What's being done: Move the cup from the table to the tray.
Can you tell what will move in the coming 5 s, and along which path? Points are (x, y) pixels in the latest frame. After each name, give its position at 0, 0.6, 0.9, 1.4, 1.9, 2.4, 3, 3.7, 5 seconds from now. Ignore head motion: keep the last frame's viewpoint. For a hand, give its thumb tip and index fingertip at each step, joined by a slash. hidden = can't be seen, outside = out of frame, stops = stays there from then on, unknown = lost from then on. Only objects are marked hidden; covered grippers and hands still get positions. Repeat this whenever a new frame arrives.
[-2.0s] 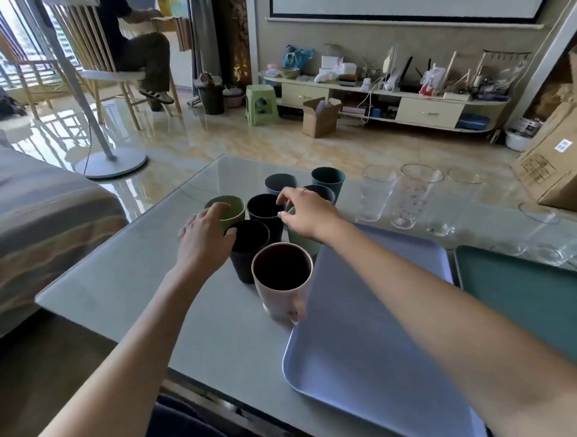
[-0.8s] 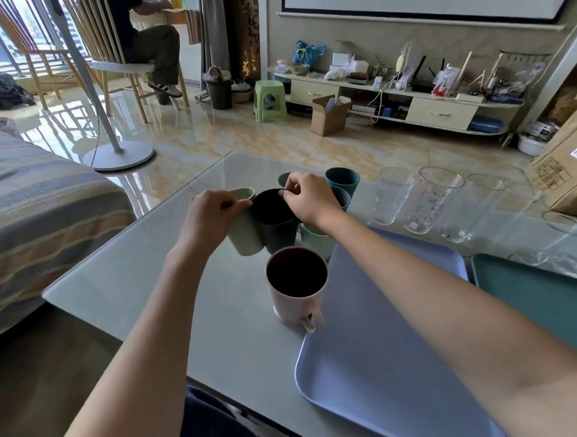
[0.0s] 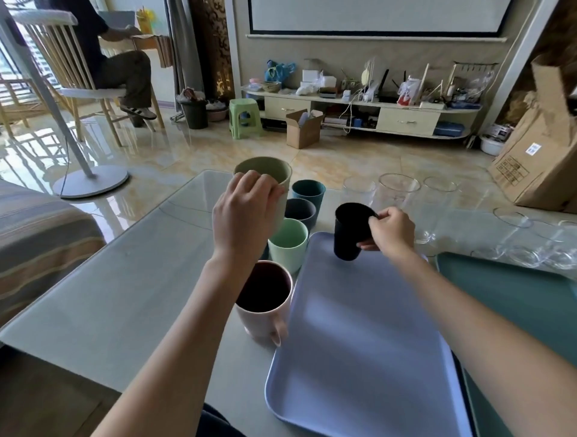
black cup: (352, 231) (334, 233) (335, 231) (336, 217) stops
olive green ribbed cup: (269, 189) (305, 197) (317, 201) (332, 206) (347, 249) (334, 252) (327, 250) (324, 244) (324, 244)
mint green cup: (288, 243) (288, 243) (288, 243) (298, 249) (306, 254) (305, 261) (294, 251) (281, 207) (316, 297)
pink mug: (265, 300) (265, 300) (265, 300) (265, 300) (265, 300) (265, 300) (265, 300) (265, 300) (253, 283)
left hand: (278, 186)/(268, 196) (312, 190)/(299, 201) (326, 192)/(312, 201) (340, 203)/(329, 210) (302, 215)/(298, 223) (303, 258)/(310, 244) (275, 238)/(285, 231) (250, 199)/(260, 179) (230, 261)/(243, 261)
right hand: (375, 221)/(373, 220) (350, 218)/(350, 223) (348, 219)/(352, 221) (325, 239)/(333, 212) (336, 275)/(353, 255) (321, 276)/(339, 252) (314, 274)/(331, 254) (298, 237)/(316, 199) (308, 322)/(324, 276)

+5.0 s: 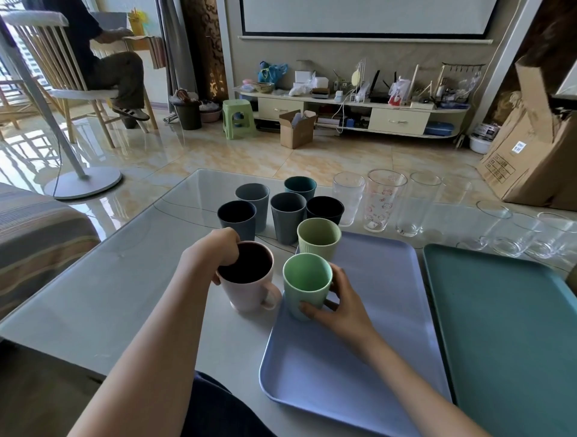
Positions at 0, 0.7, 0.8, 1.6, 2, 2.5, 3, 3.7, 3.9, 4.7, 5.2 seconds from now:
dark blue cup: (238, 219) (239, 218) (245, 195) (362, 349) (309, 359) (302, 347) (297, 342) (292, 338) stops
dark grey cup: (288, 216) (288, 216) (288, 216) (288, 216) (288, 216) (288, 216) (288, 216) (288, 216) (288, 216) (278, 200) (297, 136)
light grey-blue cup: (253, 202) (253, 202) (253, 202) (253, 202) (253, 202) (253, 202) (253, 202) (253, 202) (253, 202) (247, 195) (269, 154)
teal ribbed cup: (300, 187) (300, 187) (300, 187) (300, 187) (300, 187) (300, 187) (300, 187) (300, 187) (300, 187) (297, 197) (341, 151)
left hand: (224, 254)/(237, 254) (232, 219)/(234, 213) (238, 197)/(237, 193) (291, 288)/(310, 276) (301, 287)/(305, 284) (302, 290)/(307, 283) (303, 291)/(309, 283) (277, 230)/(285, 224) (270, 207)/(272, 200) (268, 213)/(263, 206) (285, 155)/(279, 150)
right hand: (299, 308)/(314, 266) (317, 243)/(315, 230) (314, 240)/(316, 226) (321, 370)/(340, 318) (293, 382)/(308, 329) (291, 378)/(302, 327) (288, 377)/(301, 329) (355, 302)/(353, 285) (343, 216)/(340, 211) (301, 189)/(296, 190) (354, 151)/(346, 155)

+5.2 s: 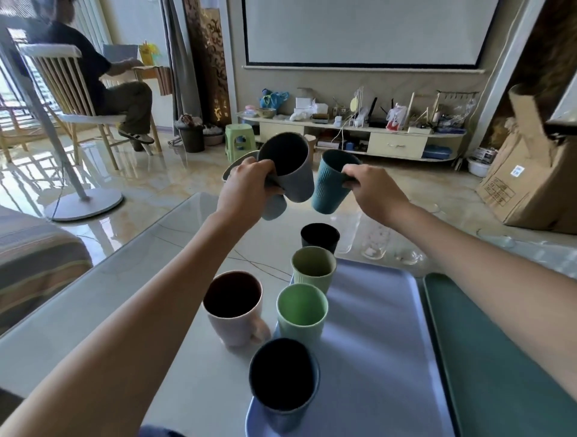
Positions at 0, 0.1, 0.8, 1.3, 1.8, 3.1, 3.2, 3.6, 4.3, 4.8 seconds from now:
dark grey cup: (289, 166) (308, 171) (311, 209) (314, 213) (358, 218) (375, 320) (392, 335) stops
light grey-blue cup: (258, 186) (273, 196) (279, 229) (280, 235) (321, 240) (340, 277) (347, 287) hidden (411, 421) (407, 421)
teal ribbed cup: (334, 181) (353, 188) (360, 259) (358, 259) (371, 263) stops
left hand: (279, 183)/(273, 178) (293, 189)/(287, 183) (293, 221)/(284, 212) (294, 224)/(285, 214) (318, 225)/(315, 211) (316, 230)/(331, 201) (321, 237)/(336, 206) (380, 268)/(400, 240) (309, 302)/(312, 303) (297, 293)/(291, 282)
right hand: (349, 179)/(342, 183) (367, 187)/(361, 190) (372, 256)/(373, 264) (363, 258)/(369, 264) (340, 240)/(354, 201) (350, 322)/(372, 285) (368, 318)/(390, 275) (384, 312)/(411, 256) (350, 371)/(366, 314) (345, 372)/(361, 314)

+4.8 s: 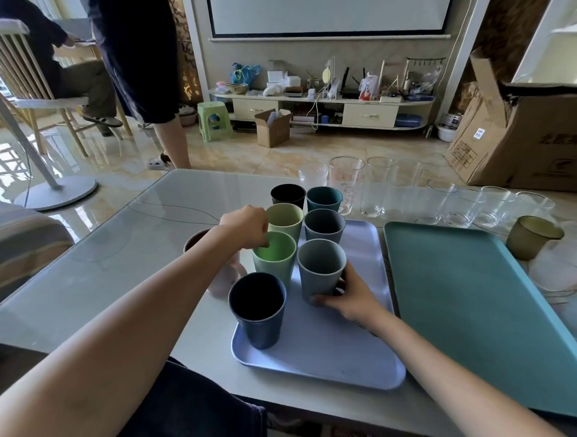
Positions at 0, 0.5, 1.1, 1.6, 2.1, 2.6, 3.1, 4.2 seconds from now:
pink mug: (218, 266) (218, 266) (218, 266) (214, 261) (195, 210) (300, 205) (341, 296) (324, 320)
left hand: (269, 241)/(264, 233) (265, 242)/(259, 241) (242, 221)/(235, 224) (194, 241)/(190, 237) (161, 208)/(166, 198) (269, 168)/(268, 179) (261, 236)/(243, 249) (250, 252)/(251, 262)
right hand: (312, 299)/(324, 253) (311, 295)/(328, 255) (321, 297)/(340, 243) (315, 280)/(332, 240) (324, 246)/(339, 220) (333, 204)/(328, 229) (390, 274)/(381, 299) (364, 313)/(350, 329)

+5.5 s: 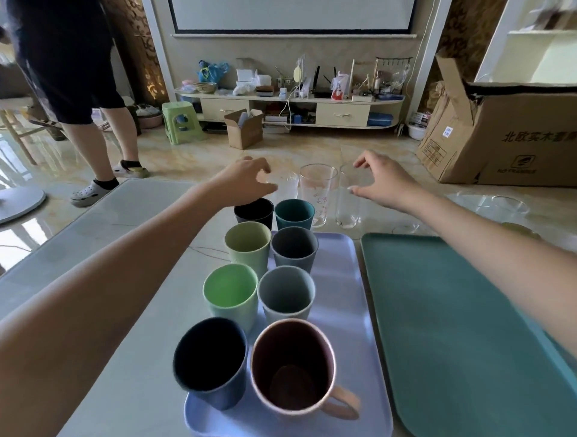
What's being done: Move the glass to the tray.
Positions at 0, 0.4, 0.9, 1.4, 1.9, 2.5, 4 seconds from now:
tall plain clear glass: hidden (379, 187) (383, 181) (344, 210) (338, 219) (338, 220) (345, 209)
textured clear glass: (281, 187) (281, 187) (282, 189) (285, 188) (286, 186) (285, 185) (264, 161)
left hand: (279, 184)/(271, 170) (302, 207)/(298, 166) (302, 197)/(297, 171) (295, 201)/(283, 188) (289, 205)/(281, 195) (285, 206)/(275, 199) (280, 158)/(263, 131)
right hand: (347, 186)/(354, 164) (363, 191)/(372, 164) (368, 179)/(374, 147) (331, 216)/(330, 181) (325, 221)/(330, 182) (325, 221)/(330, 183) (322, 189)/(335, 159)

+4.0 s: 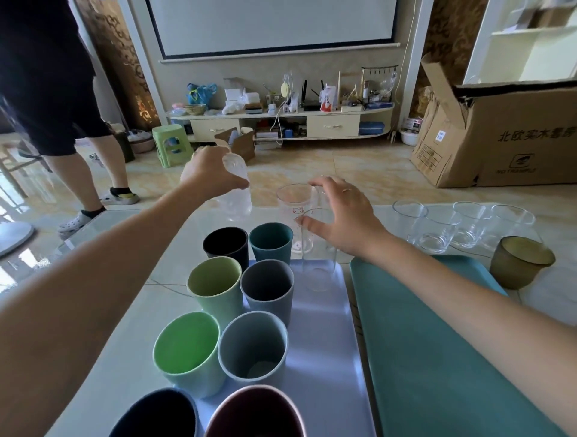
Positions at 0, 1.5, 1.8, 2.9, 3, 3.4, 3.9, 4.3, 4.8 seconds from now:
textured clear glass: (234, 187) (331, 298) (325, 295) stops
pink-patterned glass: (297, 216) (297, 216) (297, 216) (297, 216) (297, 216) (297, 216) (299, 211) (295, 185) (286, 157)
tall plain clear glass: (336, 212) (336, 212) (336, 212) (336, 212) (336, 212) (336, 212) (338, 211) (358, 212) outside
left hand: (251, 182)/(232, 154) (288, 290)/(295, 287) (283, 297)/(289, 292) (271, 245)/(283, 240) (274, 247)/(284, 241) (281, 175)/(278, 172) (315, 215)/(314, 183) (313, 179)/(300, 152) (316, 146)/(304, 85)
right hand: (294, 216)/(308, 181) (316, 323)/(333, 276) (311, 322)/(332, 281) (320, 261)/(326, 233) (319, 261)/(326, 234) (339, 212)/(352, 174) (323, 210)/(336, 179) (340, 214)/(356, 181) (423, 254)/(450, 187)

